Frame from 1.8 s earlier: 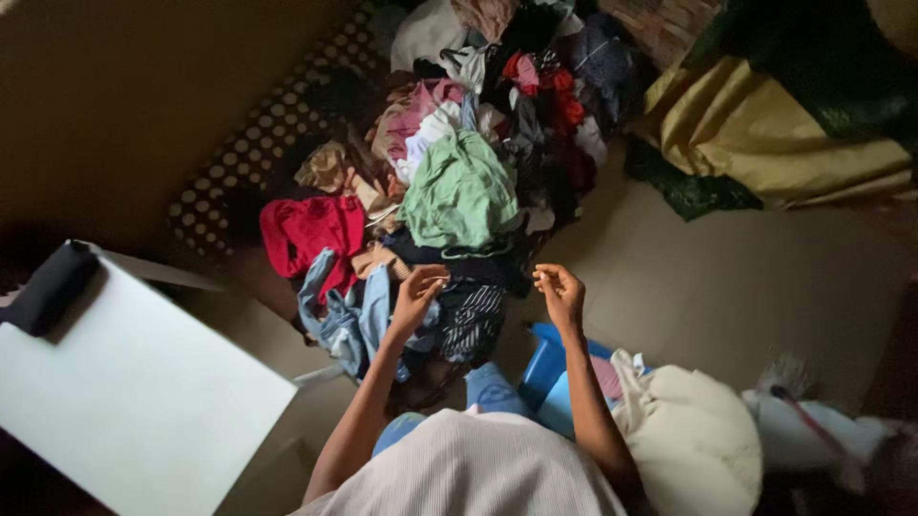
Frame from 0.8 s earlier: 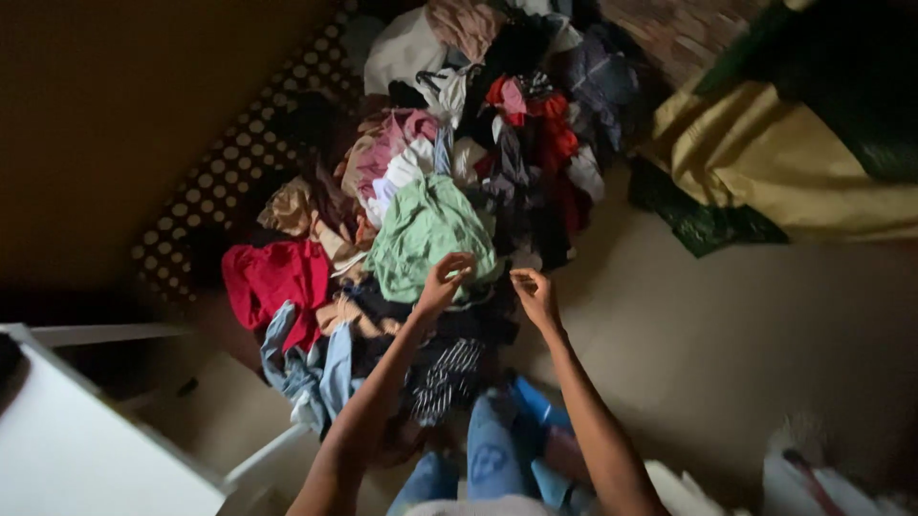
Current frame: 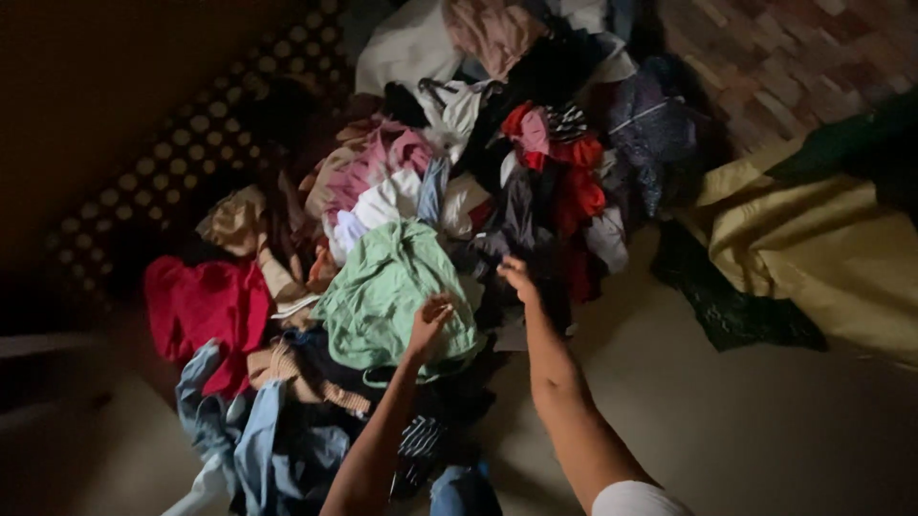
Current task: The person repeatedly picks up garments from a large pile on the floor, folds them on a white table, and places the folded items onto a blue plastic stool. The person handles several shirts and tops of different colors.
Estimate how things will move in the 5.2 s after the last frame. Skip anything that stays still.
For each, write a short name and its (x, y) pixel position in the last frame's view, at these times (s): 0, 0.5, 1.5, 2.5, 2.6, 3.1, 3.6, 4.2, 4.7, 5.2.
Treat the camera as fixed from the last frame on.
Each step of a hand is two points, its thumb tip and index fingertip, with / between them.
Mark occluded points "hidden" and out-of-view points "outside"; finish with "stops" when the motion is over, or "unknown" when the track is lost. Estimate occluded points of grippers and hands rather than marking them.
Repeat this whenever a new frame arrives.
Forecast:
grey T-shirt with black trim: (519, 224) (404, 289) outside outside outside outside outside outside outside outside
left hand: (452, 304)/(450, 297) (397, 249)/(360, 184) outside outside outside outside outside outside outside outside
right hand: (495, 265)/(499, 258) (426, 262)/(435, 236) unknown

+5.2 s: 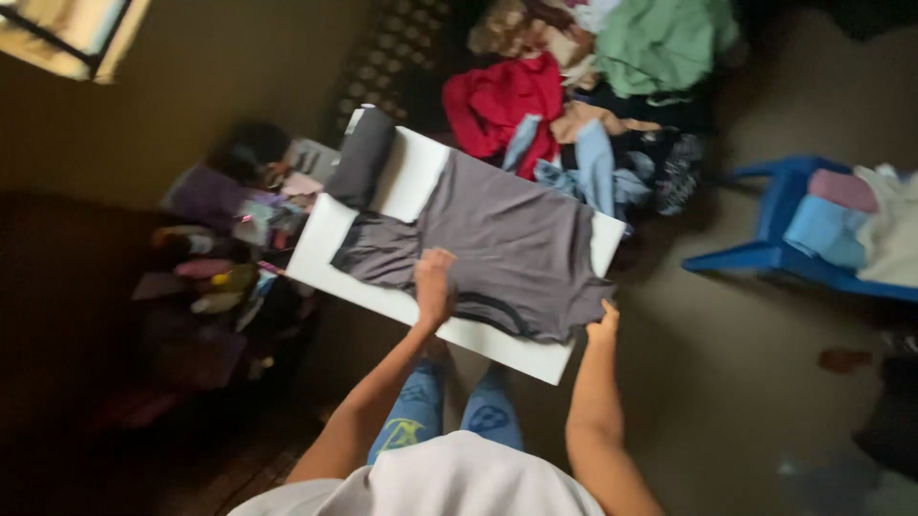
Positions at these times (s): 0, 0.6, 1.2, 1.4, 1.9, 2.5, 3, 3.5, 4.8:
grey T-shirt with black trim: (502, 247) (494, 242) (495, 244) (496, 247) (464, 238) (438, 242) (457, 246) (457, 249) (493, 260)
left hand: (452, 278)/(453, 251) (569, 302)/(564, 296) (555, 364)/(568, 319) (579, 355)/(560, 298) (412, 264)/(407, 252) (358, 269)/(325, 257) (456, 334)/(443, 278) (448, 342)/(438, 283) (423, 301)/(416, 305)
right hand: (588, 289)/(600, 287) (603, 293)/(626, 291) (612, 294)/(618, 302) (580, 301)/(581, 308) (395, 266)/(392, 251) (465, 325)/(467, 307) (449, 375)/(449, 358) (532, 238)/(542, 238) (591, 224)/(599, 228)

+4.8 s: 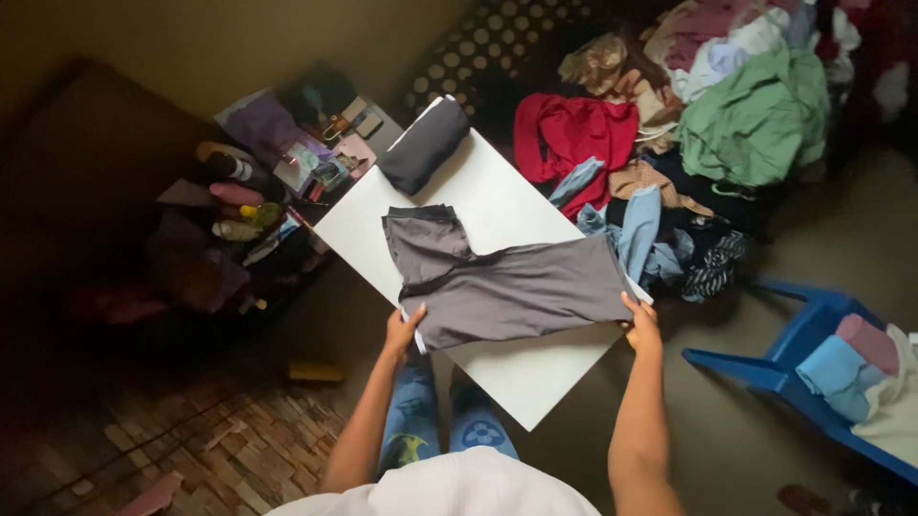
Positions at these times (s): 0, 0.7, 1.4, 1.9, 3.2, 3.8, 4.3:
grey T-shirt with black trim: (509, 287) (589, 249) (504, 298) (512, 289) (505, 290) (495, 286) (492, 298)
left hand: (429, 303)/(419, 303) (482, 195)/(480, 174) (461, 285)/(478, 258) (475, 289)/(482, 241) (456, 200)/(458, 223) (458, 243)/(471, 221) (438, 208)/(451, 209)
right hand: (617, 287)/(623, 293) (693, 341)/(712, 343) (501, 306)/(532, 294) (570, 332)/(608, 324) (449, 297)/(447, 285) (506, 203)/(526, 181) (477, 238)/(473, 235)

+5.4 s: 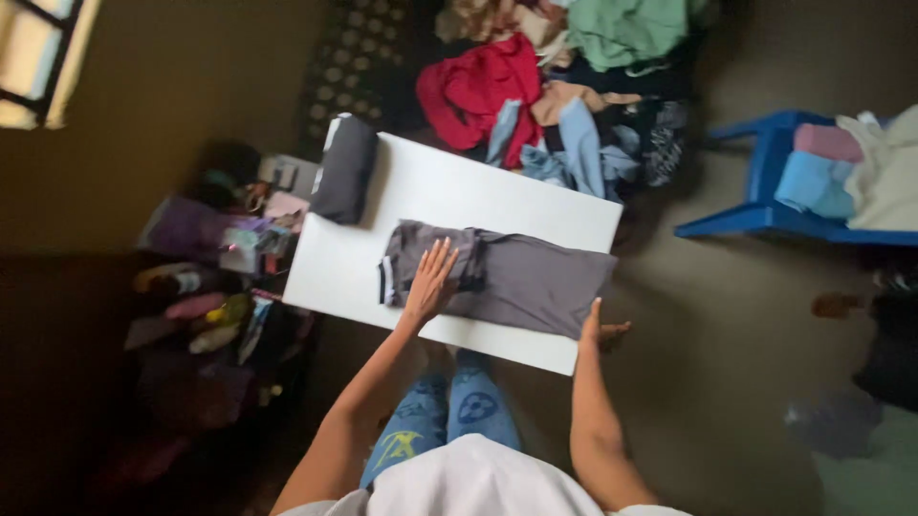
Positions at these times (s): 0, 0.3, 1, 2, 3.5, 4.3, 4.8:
grey T-shirt with black trim: (495, 277) (490, 279) (452, 274) (449, 273) (411, 261) (425, 255) (452, 212)
left hand: (458, 286)/(460, 249) (488, 300)/(479, 258) (409, 259)/(417, 247) (448, 292)/(433, 254) (424, 290)/(381, 251) (406, 246)/(411, 241) (373, 244)/(441, 254)
right hand: (598, 295)/(635, 323) (577, 295)/(585, 297) (409, 296)/(409, 274) (482, 273)/(518, 262) (406, 252)/(418, 197) (454, 216)/(449, 220) (451, 242)/(458, 221)

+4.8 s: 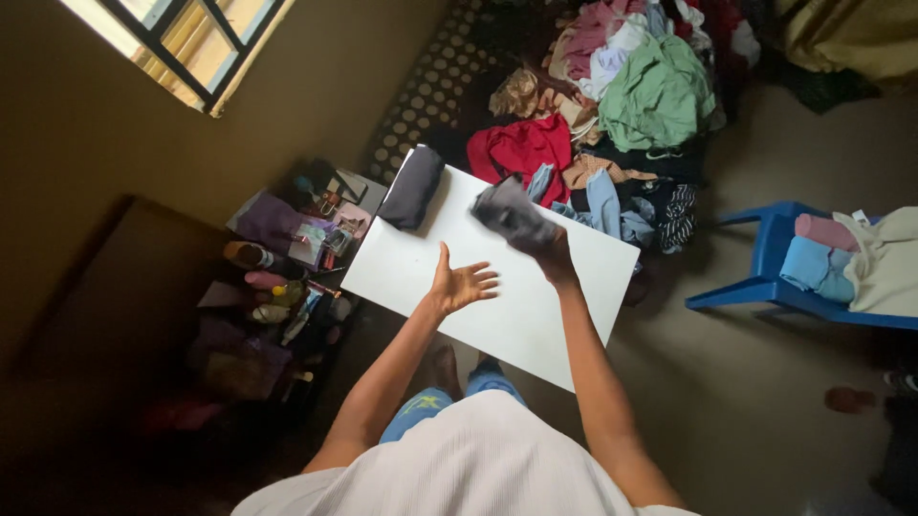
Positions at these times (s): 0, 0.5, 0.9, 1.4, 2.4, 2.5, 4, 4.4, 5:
grey T-shirt with black trim: (512, 216) (504, 271) (554, 307) (736, 330) (855, 284) (833, 284) (844, 249) (844, 249) hidden
left hand: (440, 240)/(489, 263) (484, 269)/(493, 266) (552, 296)/(550, 284) (722, 294)/(707, 306) (859, 276)/(840, 267) (847, 280)/(828, 268) (769, 169)/(760, 160) (742, 126)/(735, 122) (678, 107)/(671, 107)
right hand: (508, 240)/(515, 225) (515, 263)/(552, 237) (557, 296)/(541, 265) (770, 315)/(769, 319) (871, 288)/(855, 293) (841, 290)/(830, 294) (818, 188)/(820, 183) (780, 142)/(782, 138) (677, 94)/(694, 67)

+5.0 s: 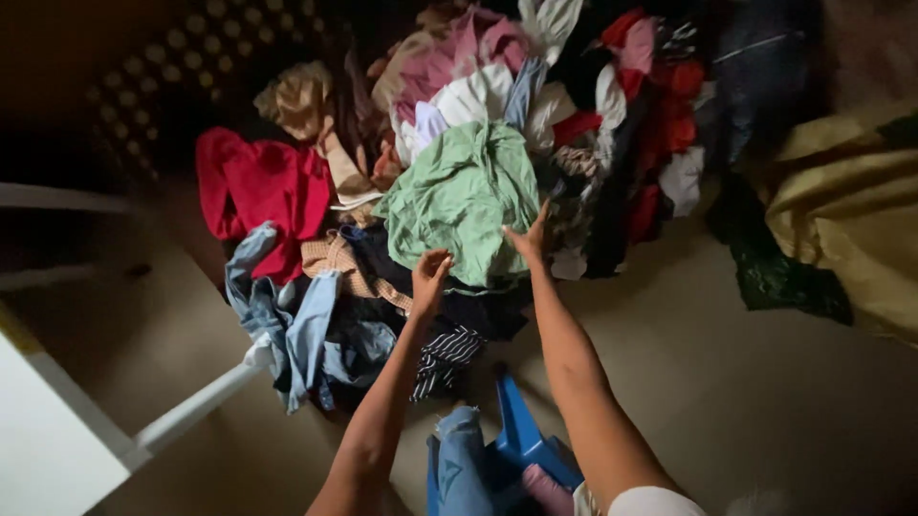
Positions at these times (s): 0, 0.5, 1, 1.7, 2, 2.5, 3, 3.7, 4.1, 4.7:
light green garment: (462, 201) (462, 236) (371, 288) (360, 290) stops
pale lavender garment: (425, 129) (425, 129) (425, 129) (460, 154) (469, 189) (419, 290) (379, 229) stops
blue denim shirt: (524, 93) (524, 93) (524, 93) (524, 93) (524, 93) (524, 93) (524, 93) (464, 192) (390, 171) (406, 165)
left hand: (450, 256)/(446, 248) (433, 236)/(415, 233) (392, 259)/(379, 251) (444, 271)/(440, 263) (441, 275)/(435, 267) (438, 286)/(427, 282) (403, 265)/(373, 267) (392, 269)/(423, 270) (408, 268)/(426, 252) (425, 274)/(439, 278)
right hand: (505, 222)/(551, 196) (435, 291)/(448, 279) (420, 257)/(415, 253) (458, 210)/(463, 186) (487, 265)/(482, 238) (423, 357)/(411, 340) (521, 222)/(555, 214) (449, 252)/(462, 238) (353, 269)/(347, 224) (531, 217)/(532, 209)

